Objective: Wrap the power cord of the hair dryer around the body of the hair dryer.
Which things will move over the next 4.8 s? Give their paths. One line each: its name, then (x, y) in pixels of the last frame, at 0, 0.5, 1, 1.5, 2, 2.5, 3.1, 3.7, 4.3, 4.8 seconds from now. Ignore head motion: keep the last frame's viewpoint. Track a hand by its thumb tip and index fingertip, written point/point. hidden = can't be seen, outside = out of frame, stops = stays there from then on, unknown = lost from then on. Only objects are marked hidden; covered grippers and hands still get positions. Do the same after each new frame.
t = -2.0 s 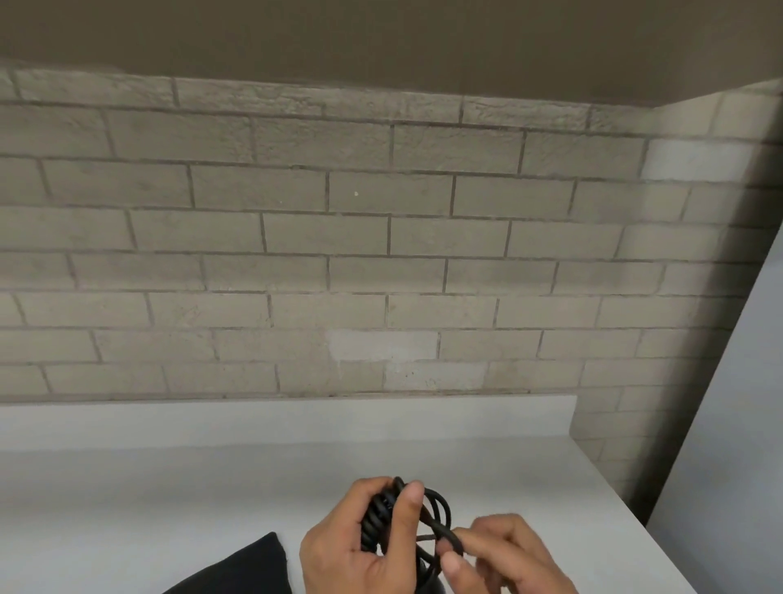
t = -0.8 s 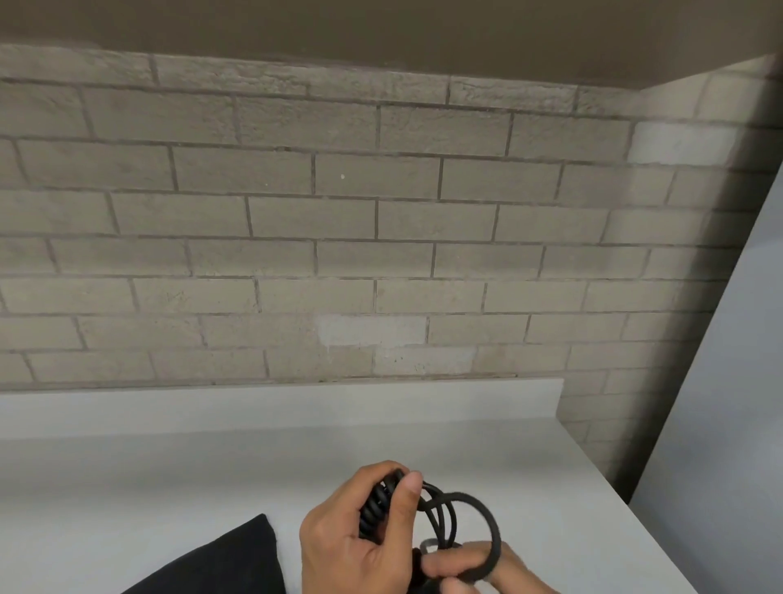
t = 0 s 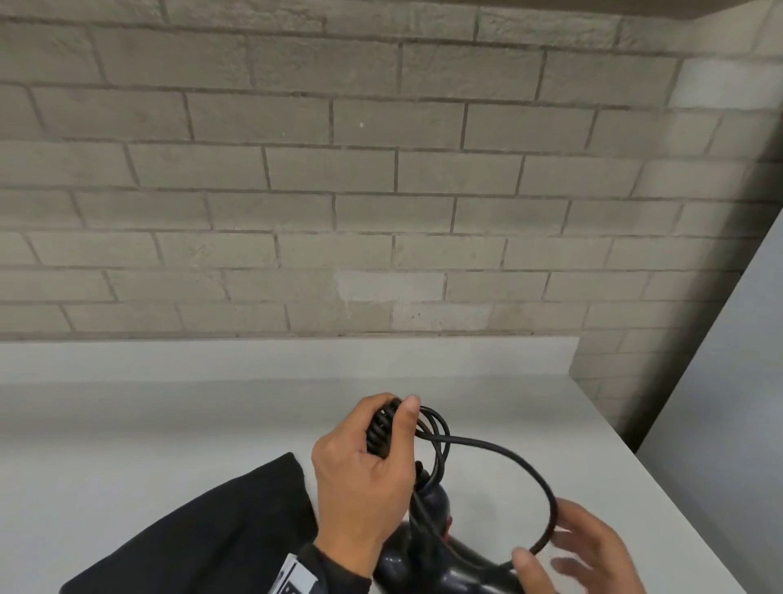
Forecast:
black hair dryer with power cord: (423, 536) (418, 549) (407, 570) (410, 573) (424, 565) (426, 571) (433, 593) (426, 586) (428, 572) (415, 569)
left hand: (418, 409)/(417, 417) (407, 413)/(406, 417) (423, 424)/(417, 428) (392, 423)/(394, 427) (412, 425)/(414, 427) (416, 420)/(417, 430) (460, 489)/(440, 459) (433, 455)/(420, 448) (425, 428)/(425, 427) (412, 420)/(419, 446)
right hand: (478, 581)/(521, 514) (451, 582)/(429, 545) outside/(412, 577) (560, 553)/(578, 593) (531, 556)/(553, 580) (471, 511)/(464, 500) (455, 420)/(444, 415) (412, 525)/(416, 488) (426, 484)/(450, 461) (427, 478)/(424, 466)

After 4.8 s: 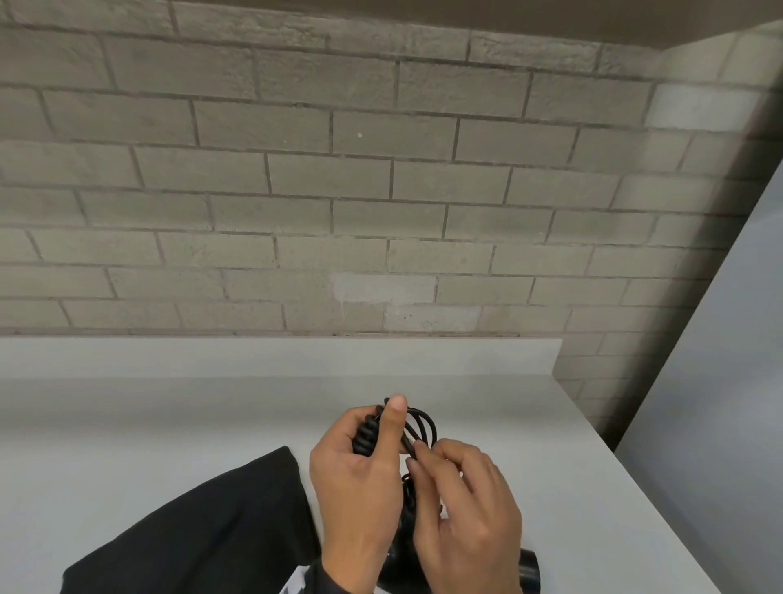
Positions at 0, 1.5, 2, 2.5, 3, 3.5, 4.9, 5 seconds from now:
black hair dryer with power cord: (405, 539) (420, 542) (422, 539) (421, 548) (425, 552) (433, 552) (438, 559) (438, 559)
left hand: (404, 407)/(410, 432) (435, 434)/(422, 415) (434, 431)/(424, 422) (436, 436)/(431, 414) (426, 437)/(417, 415) (442, 437)/(429, 417) (444, 446)/(441, 418) (442, 447)/(441, 420)
right hand: (417, 460)/(414, 451) (455, 444)/(445, 454) (470, 457)/(460, 433) (559, 401)/(536, 437) (575, 486)/(546, 471) (479, 495)/(491, 492) (488, 495)/(530, 477) (490, 484)/(504, 461)

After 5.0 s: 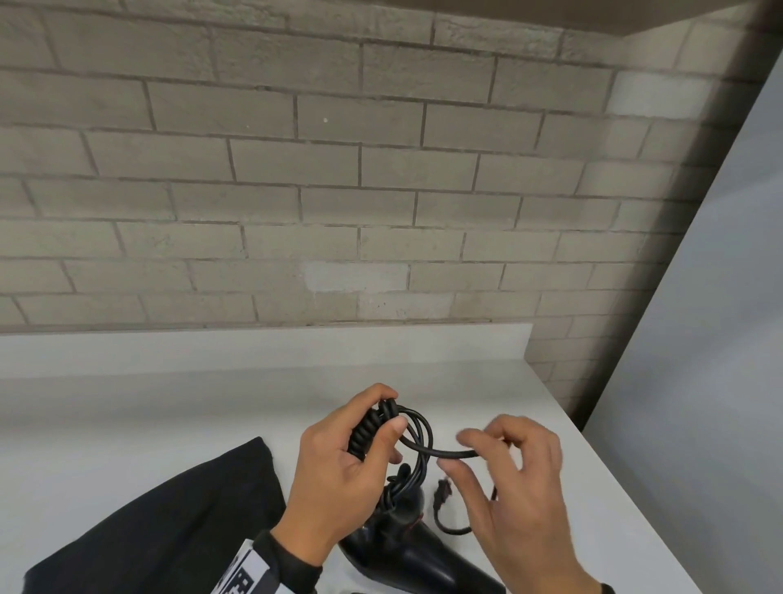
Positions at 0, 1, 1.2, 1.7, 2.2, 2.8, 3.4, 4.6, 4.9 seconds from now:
left hand: (402, 427)/(401, 401) (410, 438)/(398, 412) (389, 427)/(383, 402) (394, 410)/(371, 371) (402, 399)/(387, 392) (403, 411)/(397, 387) (398, 412)/(394, 389) (395, 408)/(390, 394) (379, 401)/(374, 389)
right hand: (450, 461)/(463, 439) (398, 391)/(391, 395) (407, 412)/(384, 411) (394, 453)/(420, 426) (394, 445)/(395, 453) (391, 450)/(397, 444) (414, 420)/(415, 465) (409, 502)/(424, 478) (451, 465)/(452, 457)

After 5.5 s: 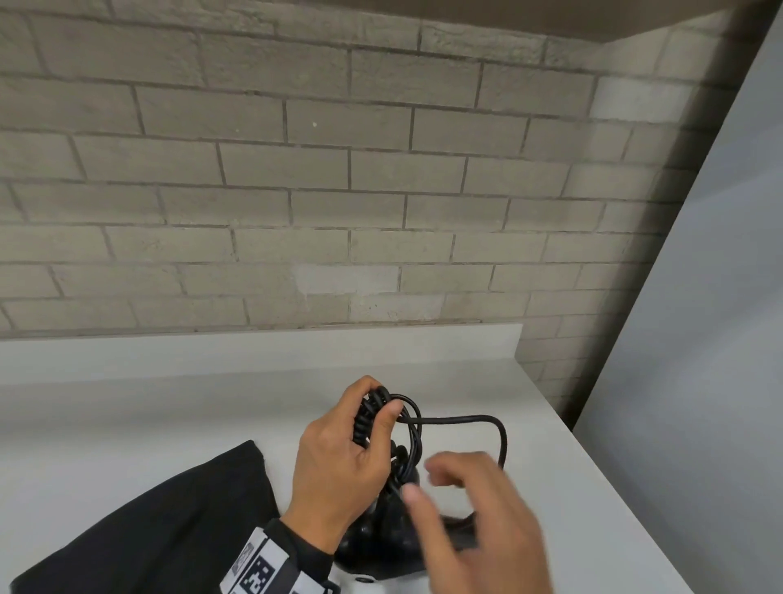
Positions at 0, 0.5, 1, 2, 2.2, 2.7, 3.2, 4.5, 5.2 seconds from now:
black hair dryer with power cord: (391, 522) (385, 522) (385, 525) (390, 538) (389, 547) (389, 556) (389, 545) (377, 545) hidden
left hand: (396, 407)/(385, 395) (377, 404)/(372, 397) (384, 405)/(378, 400) (400, 421)/(403, 416) (399, 452)/(406, 432) (415, 476)/(408, 452) (394, 436)/(395, 423) (390, 432)/(389, 418) unknown
right hand: (406, 492)/(419, 467) (433, 461)/(428, 476) (452, 475)/(460, 468) (530, 366)/(508, 362) (524, 309)/(507, 303) (518, 265)/(505, 263) (444, 426)/(433, 420) (380, 500)/(388, 470) unknown

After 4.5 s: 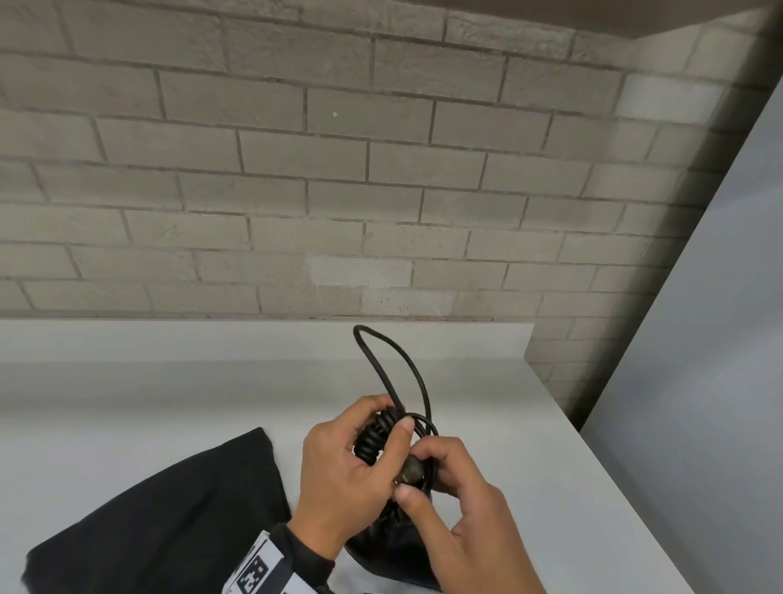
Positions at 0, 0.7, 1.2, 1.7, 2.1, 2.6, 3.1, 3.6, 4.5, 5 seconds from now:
black hair dryer with power cord: (391, 536) hidden hidden hidden (402, 554) (394, 545) (398, 537) (399, 537) (399, 543) (395, 551)

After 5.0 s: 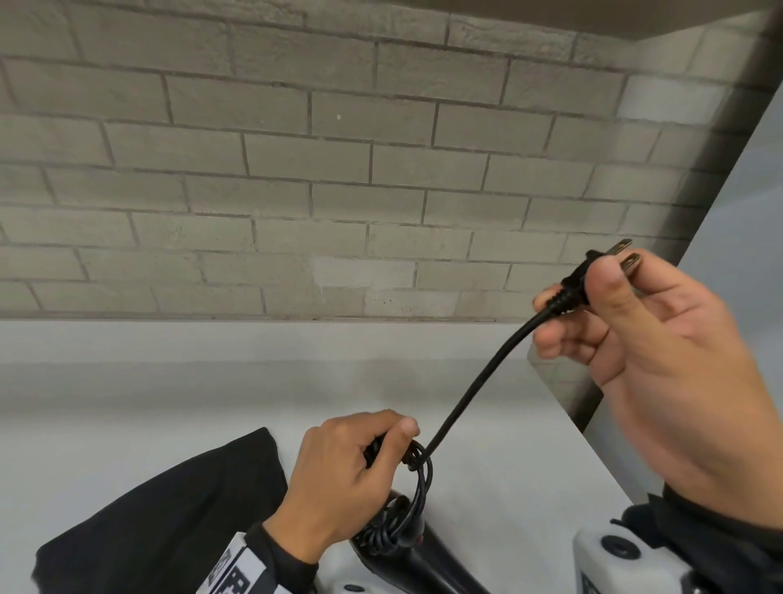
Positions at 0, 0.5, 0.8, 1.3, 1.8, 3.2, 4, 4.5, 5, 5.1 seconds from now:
black hair dryer with power cord: (399, 546) (404, 551) (408, 558) (409, 551) (408, 547) (399, 574) (401, 577) stops
left hand: (411, 423)/(419, 440) (444, 477)/(413, 469) (443, 498)/(424, 474) (426, 462)/(411, 466) (423, 459)/(416, 452) (424, 453)/(410, 435) (426, 447)/(414, 435) (429, 450)/(439, 421) (445, 489)/(428, 429) (438, 481)/(423, 438)
right hand: (610, 270)/(584, 291) (631, 245)/(609, 267) (605, 275)/(588, 291) (576, 354)/(571, 338) (462, 436)/(450, 442) (414, 467)/(378, 483) (440, 482)/(450, 457) (620, 396)/(570, 388) (610, 319)/(570, 341) (591, 324)/(566, 327)

